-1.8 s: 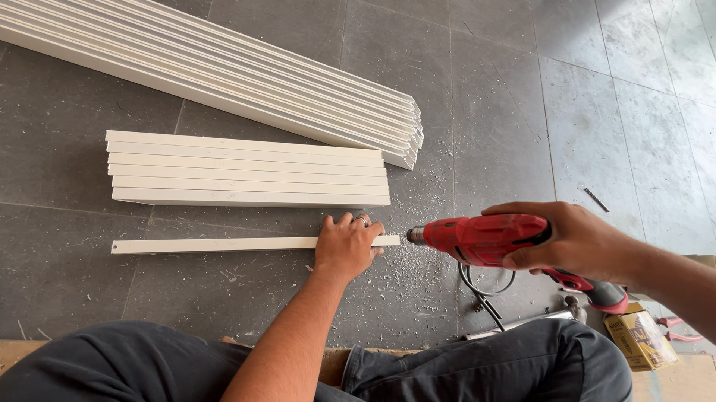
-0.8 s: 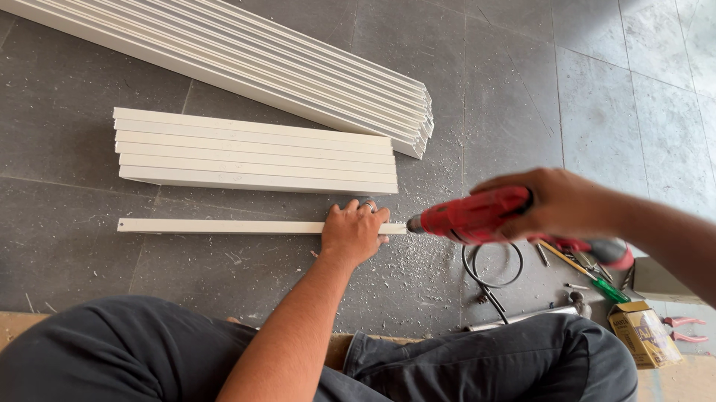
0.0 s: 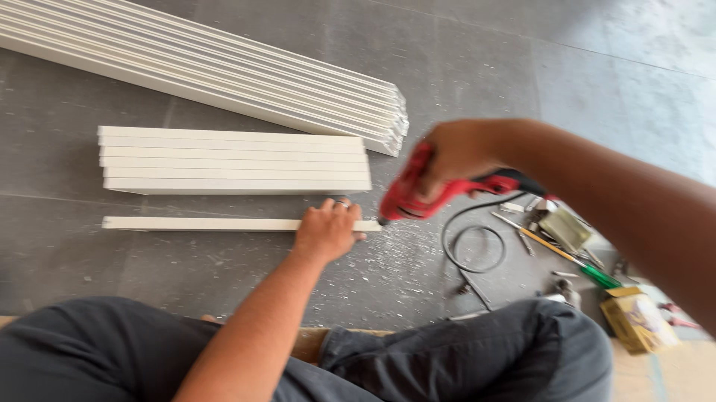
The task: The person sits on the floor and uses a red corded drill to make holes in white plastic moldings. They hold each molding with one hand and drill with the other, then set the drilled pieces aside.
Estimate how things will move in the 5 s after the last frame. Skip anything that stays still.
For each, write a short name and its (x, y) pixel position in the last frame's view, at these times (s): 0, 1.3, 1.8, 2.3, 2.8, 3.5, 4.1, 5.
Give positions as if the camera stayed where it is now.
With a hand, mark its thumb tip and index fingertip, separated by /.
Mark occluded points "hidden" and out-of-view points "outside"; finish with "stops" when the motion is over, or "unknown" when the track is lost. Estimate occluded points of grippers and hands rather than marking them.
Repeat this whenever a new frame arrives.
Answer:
red corded drill: (431, 188) (463, 222) (461, 226) (468, 229) (466, 228) (464, 227) stops
left hand: (371, 236)/(354, 210) (372, 232)/(368, 225) (373, 236)/(370, 225) (376, 230)/(373, 221) (371, 236)/(367, 224) stops
right hand: (424, 204)/(414, 182) (472, 249)/(447, 202) (470, 256)/(460, 213) (477, 260)/(469, 213) (475, 258)/(463, 209) (476, 257)/(458, 210) (479, 253)/(458, 209) (479, 253)/(465, 212)

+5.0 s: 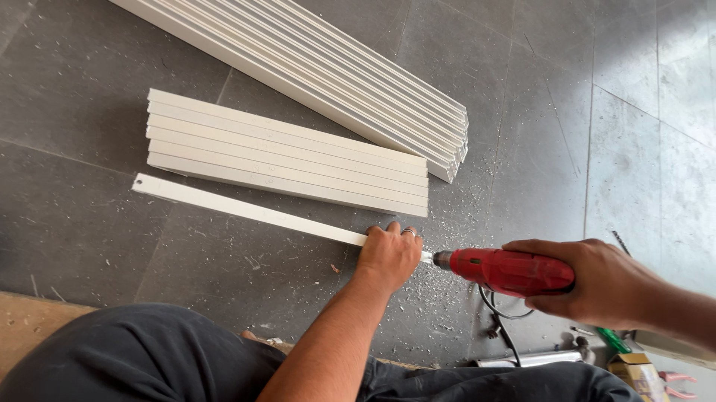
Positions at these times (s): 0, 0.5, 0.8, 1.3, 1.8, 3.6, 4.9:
red corded drill: (511, 271) (510, 273) (503, 274) (493, 267) (515, 249) hidden (510, 255)
short white plastic molding: (282, 220) (287, 217) (288, 209) (290, 220) (293, 226) outside outside
short white plastic molding: (286, 186) (286, 186) (286, 186) (286, 186) (286, 186) (286, 186) (334, 249)
left hand: (406, 257)/(401, 248) (406, 255)/(402, 247) (408, 255)/(402, 251) (406, 255)/(406, 245) (407, 259)/(404, 242) outside (312, 247)/(316, 216)
right hand: (530, 308)/(516, 258) (518, 308)/(492, 249) (525, 309)/(494, 252) (514, 304)/(480, 246) (540, 280)/(501, 233) unknown

